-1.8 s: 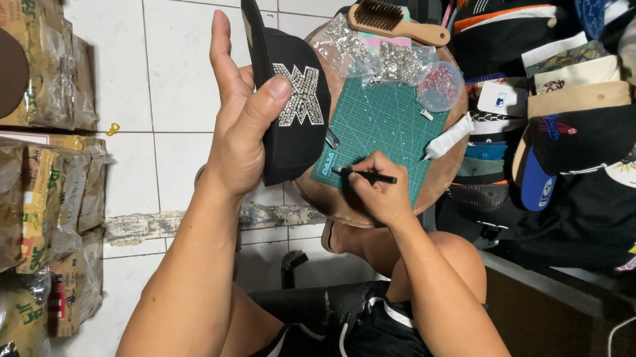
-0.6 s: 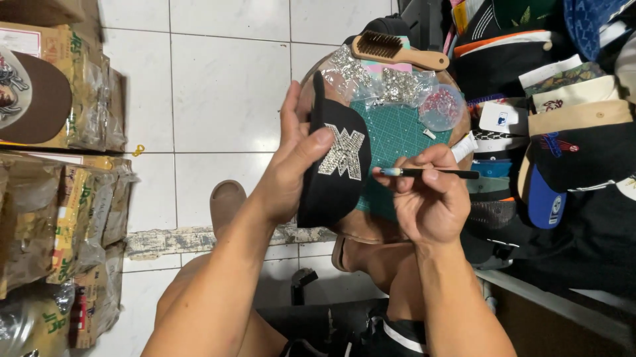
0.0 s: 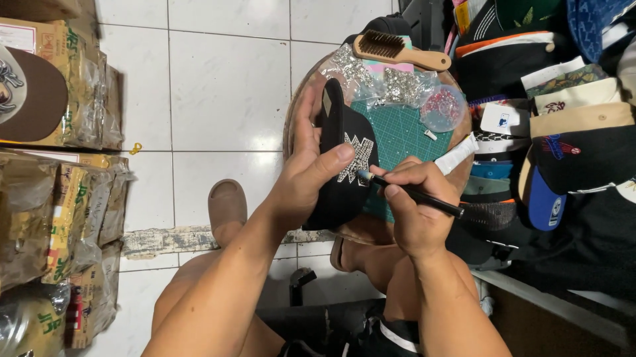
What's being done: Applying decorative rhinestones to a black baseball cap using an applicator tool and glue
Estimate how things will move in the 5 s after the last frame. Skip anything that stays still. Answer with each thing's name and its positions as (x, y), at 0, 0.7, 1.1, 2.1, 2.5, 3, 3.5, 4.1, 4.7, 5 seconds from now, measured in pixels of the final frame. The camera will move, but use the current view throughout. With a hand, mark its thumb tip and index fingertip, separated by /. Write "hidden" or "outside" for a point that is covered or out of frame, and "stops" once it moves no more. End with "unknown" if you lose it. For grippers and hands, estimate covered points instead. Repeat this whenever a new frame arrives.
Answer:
black rhinestone applicator pen: (409, 192) (403, 192) (410, 191) (417, 184) (407, 190) (407, 189) (426, 186) (411, 192) (408, 191) (419, 187)
left hand: (344, 147)/(312, 86) (348, 149)/(315, 83) (347, 147)/(314, 84) (342, 146)/(314, 91) (345, 148)/(316, 89) (343, 151)/(315, 89) (344, 153)/(328, 82) (342, 153)/(311, 87) (345, 154)/(314, 87) (347, 153)/(318, 87)
right hand: (390, 182)/(389, 184) (383, 183)/(381, 182) (391, 181)/(390, 182) (399, 176)/(398, 177) (388, 180)/(385, 181) (386, 180)/(385, 179) (407, 179)/(409, 179) (389, 181)/(390, 184) (388, 179)/(387, 184) (399, 177)/(400, 180)

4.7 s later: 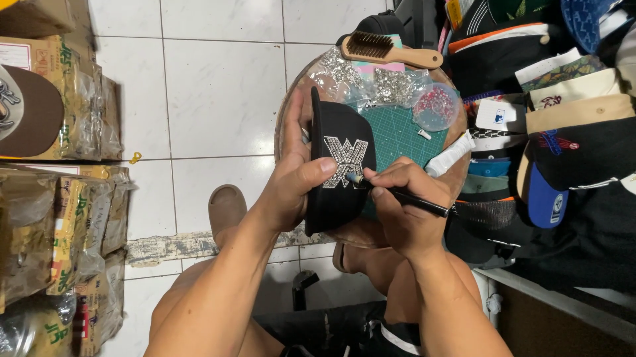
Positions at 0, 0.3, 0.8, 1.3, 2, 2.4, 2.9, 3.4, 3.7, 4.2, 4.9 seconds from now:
black rhinestone applicator pen: (397, 194) (408, 190) (402, 192) (410, 191) (404, 194) (400, 196) (406, 195) (394, 200) (392, 203) (386, 207) (405, 197)
left hand: (328, 161)/(299, 92) (330, 160)/(303, 93) (330, 160)/(304, 93) (326, 156)/(303, 95) (326, 160)/(309, 91) stops
right hand: (377, 183)/(376, 188) (388, 181)/(389, 184) (378, 181)/(378, 184) (390, 184)/(391, 186) (384, 182)/(384, 183) (378, 182)/(380, 185) (387, 184)/(389, 183) (376, 179)/(378, 192) (376, 182)/(377, 193) (373, 188)/(372, 196) (387, 185)/(388, 188)

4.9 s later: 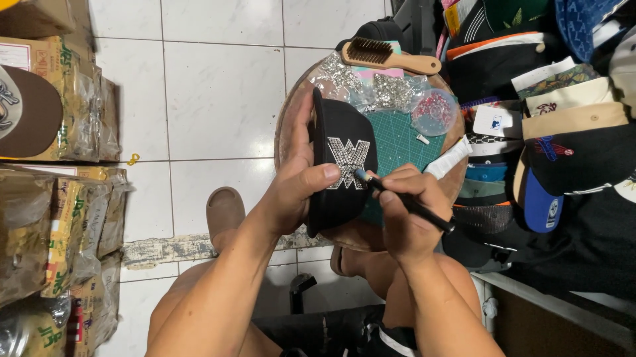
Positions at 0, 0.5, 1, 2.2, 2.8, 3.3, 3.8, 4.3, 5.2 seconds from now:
black rhinestone applicator pen: (403, 200) (388, 205) (403, 202) (393, 202) (394, 204) (398, 202) (394, 203) (392, 204) (425, 187)
left hand: (333, 169)/(311, 90) (339, 171)/(310, 94) (338, 170)/(309, 93) (336, 170)/(314, 92) (333, 168)/(314, 93) (334, 167)/(312, 89) (336, 165)/(313, 92) (338, 166)/(314, 90) (335, 166)/(322, 97)
right hand: (386, 189)/(387, 191) (370, 183)/(373, 195) (388, 191)/(386, 191) (376, 187)/(376, 195) (375, 189)/(377, 196) (380, 190)/(380, 193) (378, 190)/(378, 195) (373, 187)/(375, 195) (407, 184)/(402, 177)

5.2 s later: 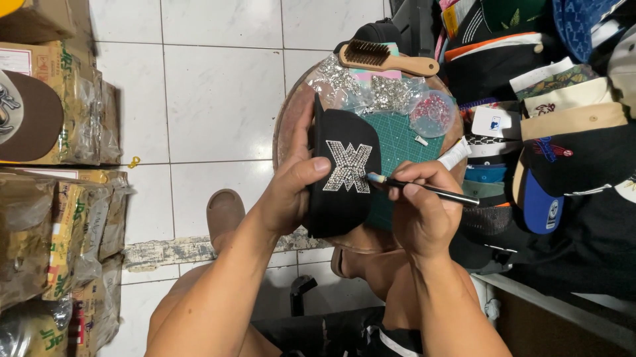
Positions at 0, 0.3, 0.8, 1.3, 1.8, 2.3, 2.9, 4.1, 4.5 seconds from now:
black baseball cap with rhinestone logo: (342, 172) (344, 177) (339, 189) (335, 179) (331, 172) (329, 175) (327, 169) (327, 163) (327, 162)
black rhinestone applicator pen: (422, 189) (427, 183) (426, 179) (429, 168) (433, 170) (462, 154) (474, 148) (438, 131) (431, 128)
left hand: (332, 169)/(320, 100) (314, 148)/(336, 108) (310, 135)/(350, 136) (319, 149)/(315, 111) (335, 162)/(307, 99) (310, 136)/(301, 101) (317, 148)/(300, 91) (320, 162)/(299, 89) (322, 164)/(300, 91)
right hand: (405, 186)/(399, 179) (410, 185)/(407, 175) (412, 177)/(406, 173) (425, 166)/(411, 165) (425, 166)/(415, 163) (440, 151)/(448, 142) (439, 149)/(456, 144) (395, 158)/(420, 148) (389, 157)/(416, 145)

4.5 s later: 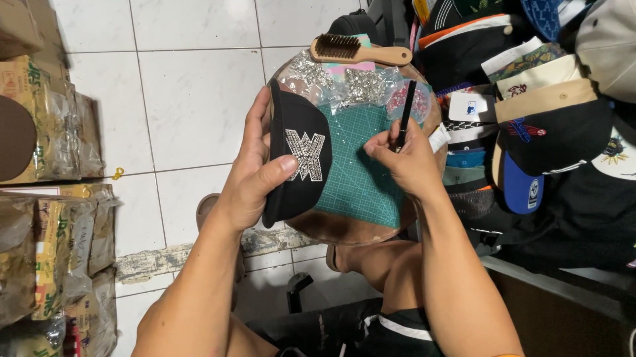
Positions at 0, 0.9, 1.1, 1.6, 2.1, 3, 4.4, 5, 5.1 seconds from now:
black baseball cap with rhinestone logo: (298, 159) (286, 159) (295, 158) (277, 149) (246, 136) (245, 139) (258, 150) (267, 150) (269, 151)
black rhinestone applicator pen: (405, 117) (485, 187) (453, 204) (457, 185) (373, 122) (339, 122) (417, 168) (395, 160) (391, 152)
left hand: (291, 162)/(267, 89) (267, 159)/(246, 88) (277, 152)/(254, 84) (247, 141)/(233, 71) (205, 125)/(201, 58) (209, 130)/(201, 65) (226, 142)/(217, 71) (236, 144)/(227, 72) (239, 146)/(230, 73)
right hand: (367, 148)/(393, 135) (452, 171)/(453, 164) (437, 189)/(436, 186) (436, 165)/(440, 153) (359, 121)/(357, 118) (337, 120)/(333, 124) (400, 150)/(396, 161) (362, 153)/(377, 158) (360, 144)/(378, 151)

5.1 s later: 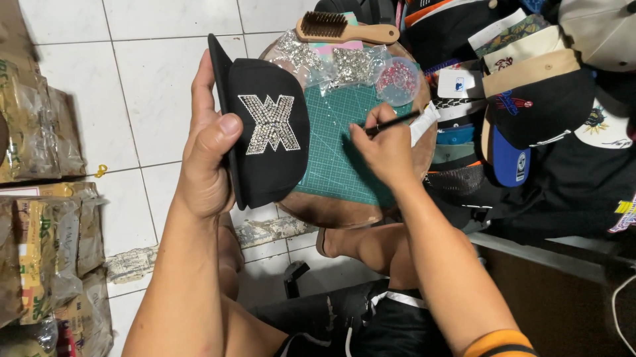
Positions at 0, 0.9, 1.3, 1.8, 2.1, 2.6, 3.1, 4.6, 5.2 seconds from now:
black baseball cap with rhinestone logo: (264, 129) (271, 127) (270, 129) (272, 132) (285, 138) (289, 143) stops
black rhinestone applicator pen: (388, 125) (346, 168) (339, 172) (339, 172) (339, 172) hidden hidden hidden hidden
white glue tube: (422, 123) (422, 123) (422, 123) (425, 123) (430, 115) (378, 144) (370, 147) (374, 144) (379, 142)
left hand: (235, 122)/(219, 49) (241, 123)/(224, 44) (240, 125)/(222, 49) (250, 127)/(223, 59) (262, 127)/(239, 67) (270, 134)/(249, 73) stops
right hand: (353, 125)/(372, 131) (342, 176)/(358, 173) (414, 141)/(419, 150) (411, 125)/(419, 135) (409, 118)/(411, 105) (333, 139)/(360, 130) (328, 140)/(356, 134) (332, 138)/(359, 131) (336, 137)/(362, 129)

